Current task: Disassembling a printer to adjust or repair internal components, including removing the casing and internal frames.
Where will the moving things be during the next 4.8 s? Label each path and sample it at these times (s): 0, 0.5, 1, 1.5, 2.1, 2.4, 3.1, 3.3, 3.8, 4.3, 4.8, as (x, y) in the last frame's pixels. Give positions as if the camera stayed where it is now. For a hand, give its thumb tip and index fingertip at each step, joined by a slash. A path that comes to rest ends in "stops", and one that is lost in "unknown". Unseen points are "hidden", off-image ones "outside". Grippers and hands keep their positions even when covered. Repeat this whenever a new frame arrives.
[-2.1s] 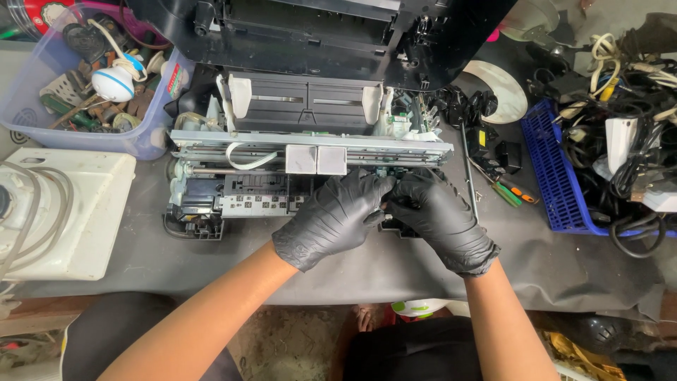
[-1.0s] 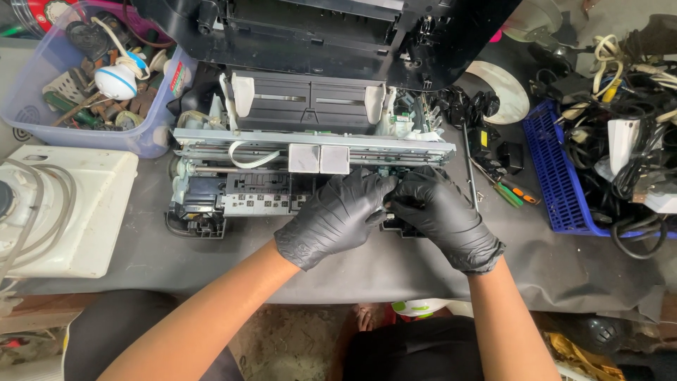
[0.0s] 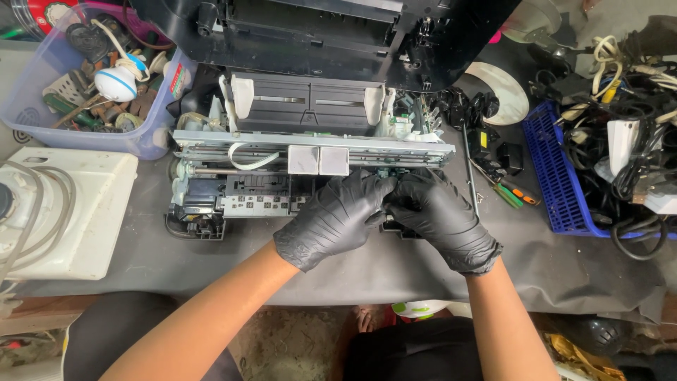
right hand: (381, 210)/(386, 203) (388, 213)/(388, 209) (378, 213)/(387, 204) (384, 215)/(380, 207) (377, 208)/(378, 202) (390, 197)/(390, 198) (381, 205)/(383, 204) (381, 205)/(382, 203) (376, 207)/(379, 208) stops

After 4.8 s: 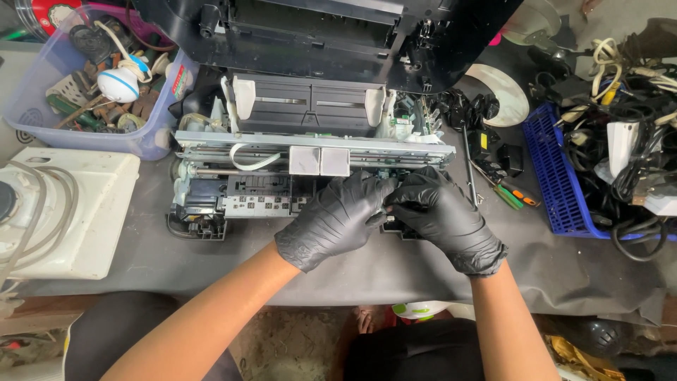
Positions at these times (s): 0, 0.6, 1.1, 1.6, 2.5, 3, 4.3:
small orange and black screwdriver: (512, 189) (512, 189) (512, 189) (512, 189) (514, 187) (565, 173) (417, 187)
left hand: (377, 224)/(387, 187) (377, 222)/(385, 188) (377, 223)/(387, 186) (389, 218)/(394, 182) (424, 227)/(429, 176) (387, 217)/(389, 197) (386, 228)/(384, 195)
right hand: (375, 203)/(381, 204) (381, 210)/(384, 212) (381, 206)/(383, 206) (406, 185)/(411, 181) (517, 192)/(510, 176) (552, 161)/(573, 147) (411, 179)/(413, 163)

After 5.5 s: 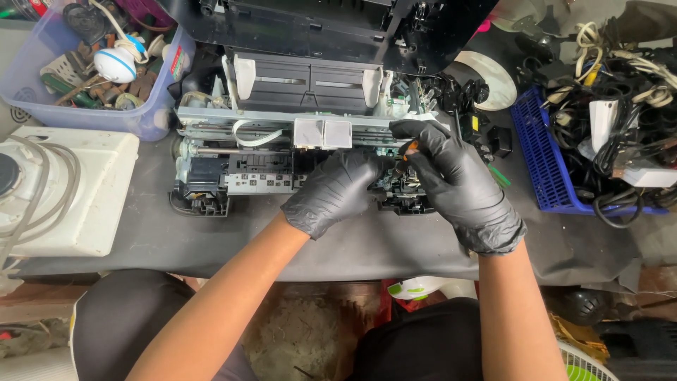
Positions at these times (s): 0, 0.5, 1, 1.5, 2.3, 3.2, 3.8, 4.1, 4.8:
small orange and black screwdriver: (408, 151) (412, 155) (404, 154) (398, 165) (412, 153) (412, 158) (407, 159) (404, 159) (397, 159)
right hand: (407, 145)/(398, 128) (405, 152)/(401, 139) (409, 161)/(394, 153) (414, 179)/(413, 179) (404, 167)/(403, 162) (411, 169)/(396, 150) (403, 170)/(402, 161) (409, 169)/(408, 167) (397, 171)/(407, 169)

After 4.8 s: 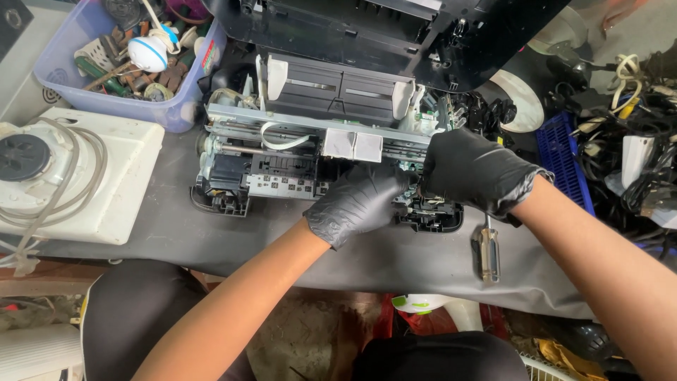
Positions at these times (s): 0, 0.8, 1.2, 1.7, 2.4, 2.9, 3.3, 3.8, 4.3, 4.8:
small orange and black screwdriver: (423, 176) (423, 174) (433, 177) (423, 183) (428, 180) (425, 182) (421, 183) (427, 180) (443, 175) (421, 179)
right hand: (420, 187)/(430, 185) (419, 184)/(425, 181) (435, 189)/(430, 191) (429, 189)/(427, 189) (430, 180)/(427, 179) (416, 174)/(415, 176) (422, 188)/(422, 187) (429, 177)/(439, 172) (437, 186)/(429, 170) (418, 183)/(412, 174)

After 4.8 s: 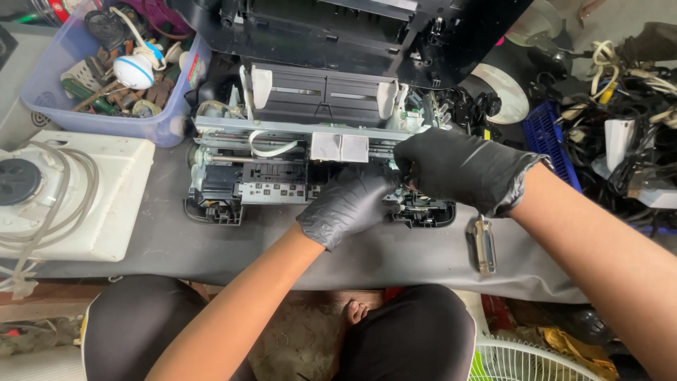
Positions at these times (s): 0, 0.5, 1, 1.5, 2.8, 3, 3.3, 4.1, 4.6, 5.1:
small orange and black screwdriver: (408, 176) (412, 171) (414, 172) (415, 176) (413, 176) (418, 175) (408, 176) (424, 173) (417, 176) (435, 170)
right hand: (406, 179)/(400, 171) (421, 166)/(418, 167) (410, 183)/(414, 169) (427, 183)/(416, 172) (420, 183)/(414, 173) (424, 176)/(419, 169) (405, 187)/(407, 183) (421, 187)/(414, 176) (408, 187)/(412, 181) (428, 181)/(423, 165)

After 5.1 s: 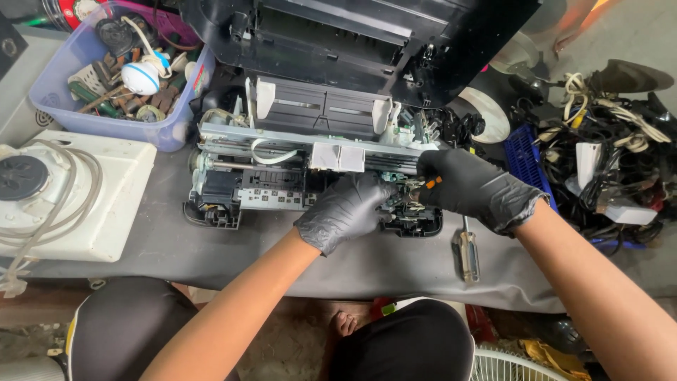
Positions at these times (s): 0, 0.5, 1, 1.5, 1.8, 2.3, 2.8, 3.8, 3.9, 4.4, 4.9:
small orange and black screwdriver: (426, 184) (408, 190) (414, 189) (406, 192) (422, 186) (503, 190) (512, 214) stops
left hand: (381, 216)/(376, 207) (378, 210)/(376, 208) (372, 213)/(373, 208) (370, 209)/(373, 208) (381, 215)/(378, 206) (392, 217)/(398, 195) (470, 233)/(474, 209) (451, 225)/(454, 205) (436, 219)/(438, 203) (399, 198)/(402, 189) (396, 199)/(395, 192)
right hand: (420, 195)/(414, 180) (403, 202)/(402, 200) (415, 196)/(410, 193) (413, 200)/(415, 198) (419, 196)/(416, 193) (486, 188)/(482, 172) (512, 215)/(506, 202) (450, 175)/(471, 155) (438, 166)/(452, 145) (407, 166)/(409, 140) (398, 178)/(403, 146)

